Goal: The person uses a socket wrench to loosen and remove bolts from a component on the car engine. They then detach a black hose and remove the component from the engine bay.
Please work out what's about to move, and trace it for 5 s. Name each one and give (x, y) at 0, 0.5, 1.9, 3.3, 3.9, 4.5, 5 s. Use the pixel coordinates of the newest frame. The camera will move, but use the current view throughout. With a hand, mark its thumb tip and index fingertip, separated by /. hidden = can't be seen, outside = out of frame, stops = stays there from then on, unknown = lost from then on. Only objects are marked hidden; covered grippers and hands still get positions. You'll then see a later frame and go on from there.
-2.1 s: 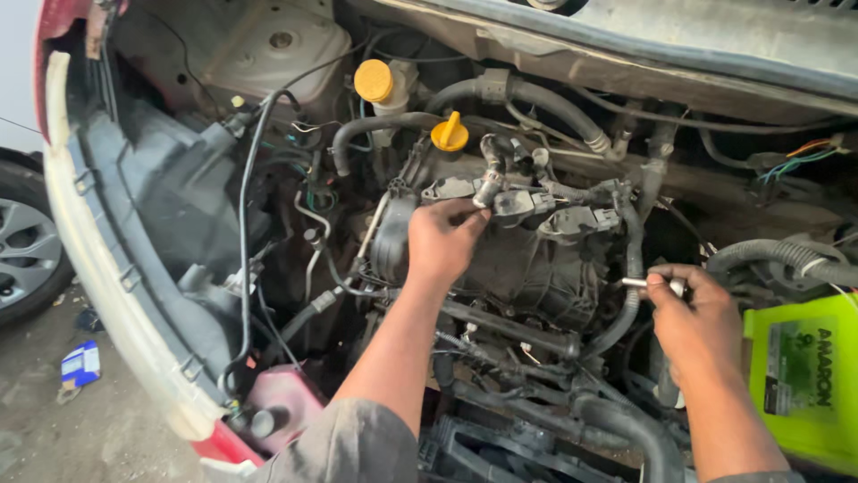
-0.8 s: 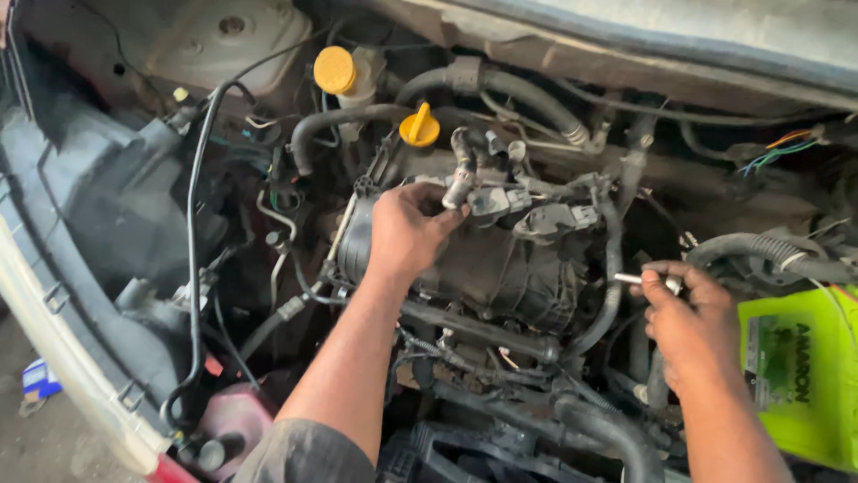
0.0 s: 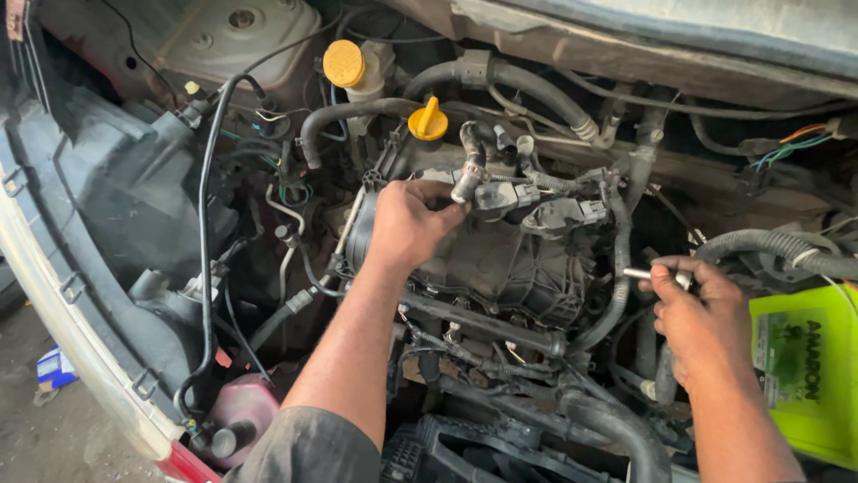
left hand: (464, 210)/(457, 195) (468, 203)/(466, 187) (468, 208)/(459, 198) (466, 209)/(457, 198) (465, 204)/(457, 187) (467, 196)/(462, 182) (473, 193)/(464, 180)

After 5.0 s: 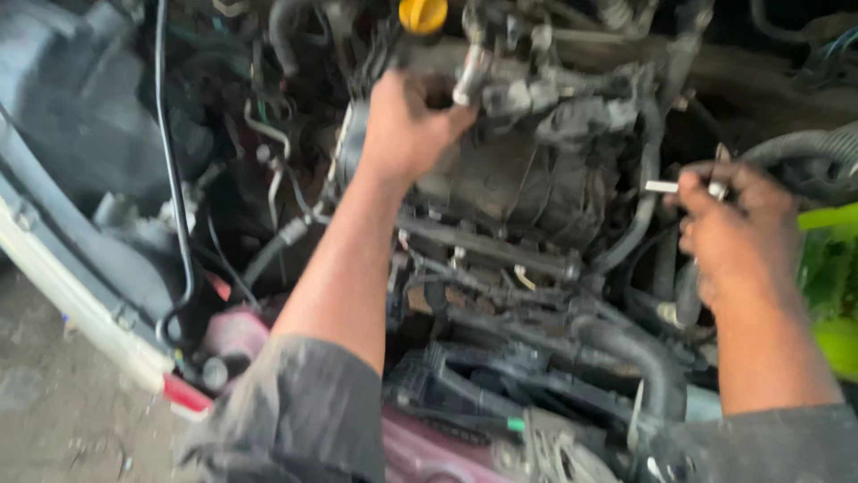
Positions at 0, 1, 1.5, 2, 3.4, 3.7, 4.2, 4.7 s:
left hand: (473, 107)/(462, 91) (475, 111)/(451, 108) (475, 111)/(465, 96) (477, 120)/(466, 100) (467, 123)/(450, 111) (477, 126)/(447, 118) (472, 121)/(468, 108) (487, 124)/(448, 121)

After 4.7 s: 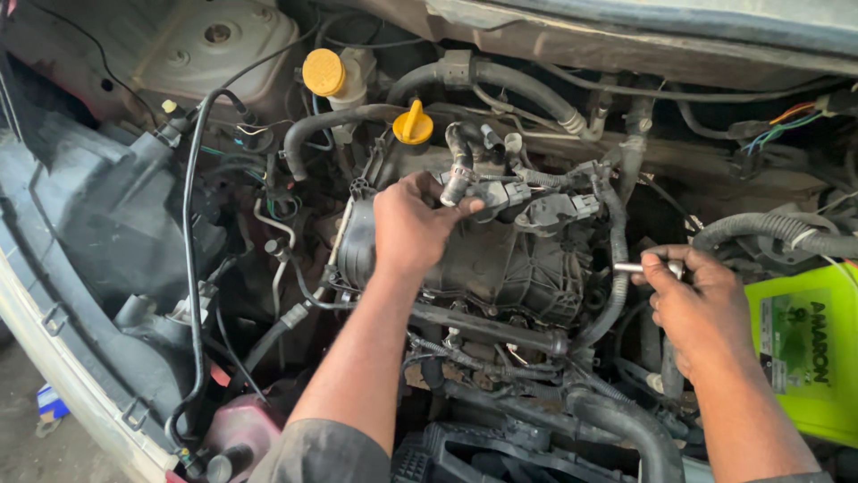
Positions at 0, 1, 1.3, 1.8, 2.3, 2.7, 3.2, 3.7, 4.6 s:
left hand: (472, 209)/(438, 207) (469, 213)/(434, 212) (466, 213)/(435, 209) (461, 212)/(450, 195) (471, 205)/(444, 196) (472, 201)/(436, 185) (467, 202)/(444, 181) (472, 203)/(455, 184) (491, 206)/(519, 211)

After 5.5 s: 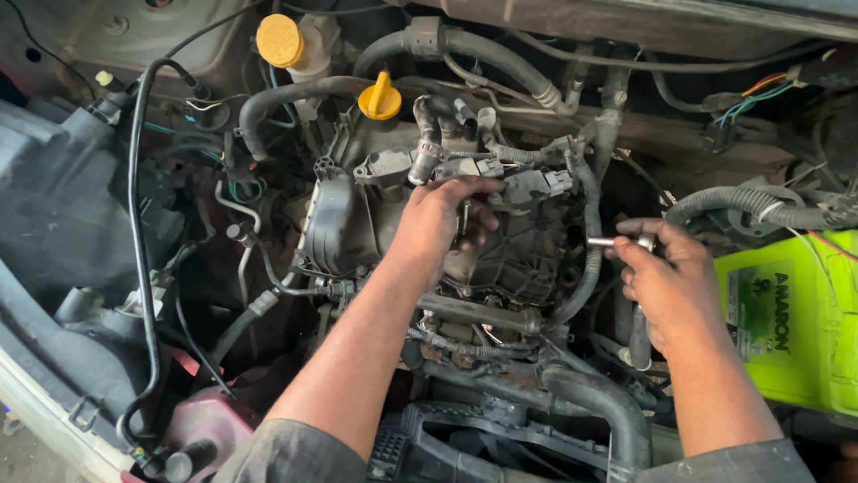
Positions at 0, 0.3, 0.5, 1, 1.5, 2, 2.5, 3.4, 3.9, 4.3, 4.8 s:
socket ratchet wrench: (645, 247) (644, 248) (648, 250) (602, 273) (596, 273) (597, 281) (601, 282) (605, 276) (635, 284) (608, 285) (599, 302)
small metal bolts: (464, 219) (468, 228) (476, 219) (534, 247) (540, 257) (541, 260) (541, 266) (538, 256) hidden hidden hidden
left hand: (470, 182)/(499, 186) (466, 203)/(495, 187) (473, 206)/(497, 186) (534, 256)/(555, 220) (539, 256)/(556, 207) (539, 259)/(549, 201) (533, 264)/(543, 200) (521, 253)/(546, 200) (487, 213)/(485, 203) (492, 208)/(486, 197) (485, 227)/(463, 222)
right hand: (617, 243)/(619, 227) (621, 244)/(621, 230) (624, 244)/(622, 230) (559, 267)/(561, 224) (548, 273)/(548, 239) (542, 293)/(548, 241) (546, 297)/(549, 244) (546, 292)/(553, 228) (656, 241)/(646, 232) (616, 246)/(610, 232) (603, 258)/(600, 249)

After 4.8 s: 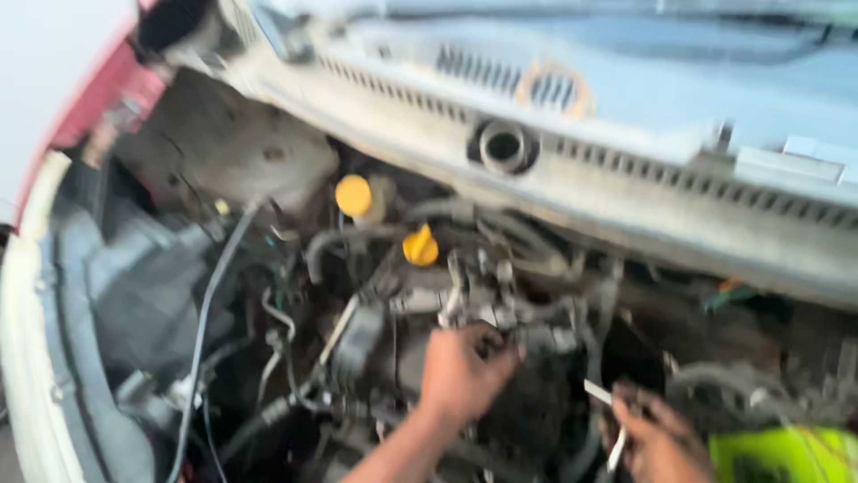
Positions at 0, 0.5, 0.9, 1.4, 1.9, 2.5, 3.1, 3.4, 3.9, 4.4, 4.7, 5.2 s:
socket ratchet wrench: (618, 445) (604, 398) (597, 396) (621, 422) (627, 448) stops
left hand: (514, 357)/(495, 349) (506, 367)/(501, 355) (514, 370)/(492, 365) (508, 347)/(484, 356) (519, 350)/(513, 333) (515, 348)/(499, 336) (519, 349)/(511, 333) (520, 351)/(516, 326) (523, 341)/(513, 331) (521, 342)/(511, 336) (522, 342)/(514, 333) (522, 341)/(509, 339)
right hand: (621, 400)/(617, 390) (603, 370)/(602, 364) (608, 370)/(607, 364) (622, 380)/(614, 371) (625, 401)/(618, 389) (635, 399)/(632, 390) (633, 396)/(629, 388) stops

